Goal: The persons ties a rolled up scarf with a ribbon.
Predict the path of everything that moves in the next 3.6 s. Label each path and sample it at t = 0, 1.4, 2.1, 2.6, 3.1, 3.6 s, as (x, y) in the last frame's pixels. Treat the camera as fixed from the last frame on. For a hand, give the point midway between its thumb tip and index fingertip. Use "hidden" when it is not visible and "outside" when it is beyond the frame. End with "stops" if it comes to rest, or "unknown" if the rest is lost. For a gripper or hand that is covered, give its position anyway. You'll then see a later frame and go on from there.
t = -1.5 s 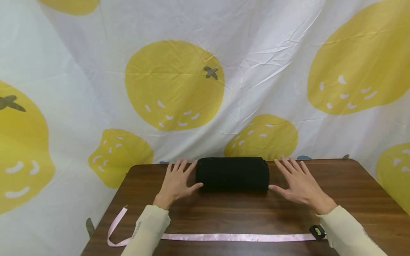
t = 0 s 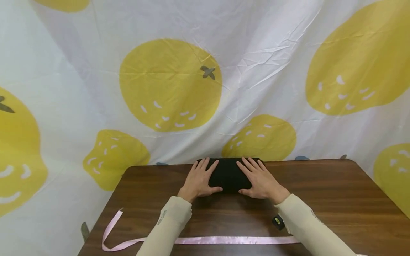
right hand: (239, 174) (244, 172) (247, 170) (247, 172) (250, 172) (251, 172)

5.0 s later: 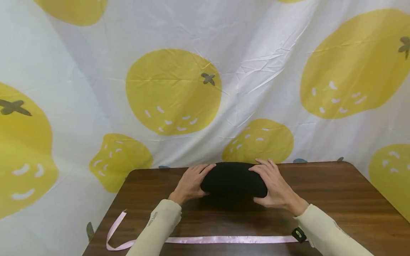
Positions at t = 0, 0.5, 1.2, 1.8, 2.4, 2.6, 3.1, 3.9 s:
black rolled-up scarf: (233, 179) (235, 180) (236, 186) (236, 191) (236, 197) (237, 200) (242, 205) (244, 213)
left hand: (215, 176) (216, 176) (219, 174) (221, 175) (226, 179) (228, 181) (233, 186) (234, 195)
right hand: (252, 180) (253, 180) (250, 191) (245, 204) (241, 218) (239, 224) (240, 223) (236, 240)

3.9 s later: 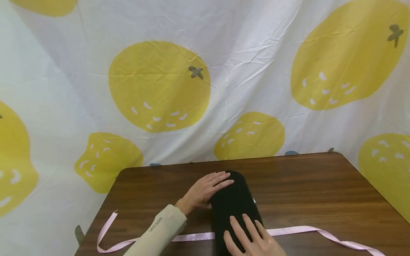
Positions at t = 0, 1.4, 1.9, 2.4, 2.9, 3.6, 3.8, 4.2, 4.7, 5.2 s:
black rolled-up scarf: (235, 209) (236, 216) (235, 216) (235, 216) (234, 217) stops
left hand: (226, 190) (226, 200) (226, 202) (227, 202) (225, 201) (211, 195) (205, 199) (199, 208) (199, 216) (201, 220)
right hand: (227, 238) (221, 247) (219, 255) outside outside outside (221, 251) (238, 223) (260, 216) (264, 221)

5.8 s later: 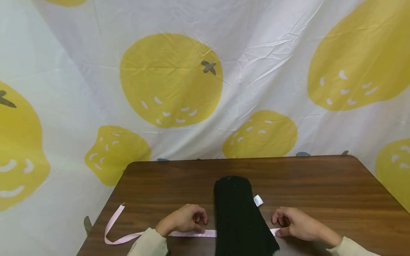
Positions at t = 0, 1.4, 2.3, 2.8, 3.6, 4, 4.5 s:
pink satin ribbon: (210, 233) (209, 230) (210, 225) (209, 225) (209, 221) (209, 219) (212, 215)
left hand: (207, 222) (206, 222) (206, 217) (204, 218) (203, 213) (207, 210) (211, 206)
right hand: (273, 223) (274, 224) (271, 217) (278, 218) (286, 220) (282, 216) (274, 210)

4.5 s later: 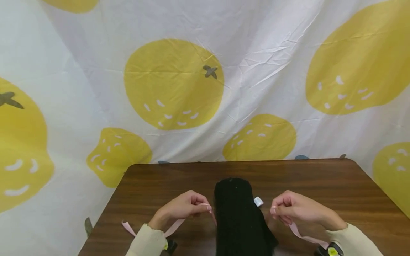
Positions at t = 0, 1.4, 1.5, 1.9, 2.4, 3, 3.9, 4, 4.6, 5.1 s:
pink satin ribbon: (213, 215) (224, 211) (224, 211) (230, 209) (235, 207) (241, 195) (240, 194) (240, 194) (238, 192) (237, 190)
left hand: (213, 207) (228, 197) (230, 197) (236, 197) (237, 195) (239, 190) (239, 188) (239, 187) (237, 186) (234, 182)
right hand: (274, 211) (254, 196) (253, 195) (246, 192) (241, 192) (236, 196) (235, 194) (235, 194) (236, 193) (237, 190)

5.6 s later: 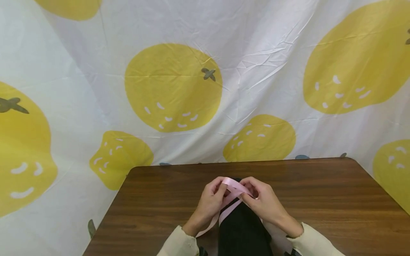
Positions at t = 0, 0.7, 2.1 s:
pink satin ribbon: (237, 191) (238, 197) (241, 202)
left hand: (233, 180) (221, 176) (196, 179)
right hand: (240, 186) (247, 179) (281, 168)

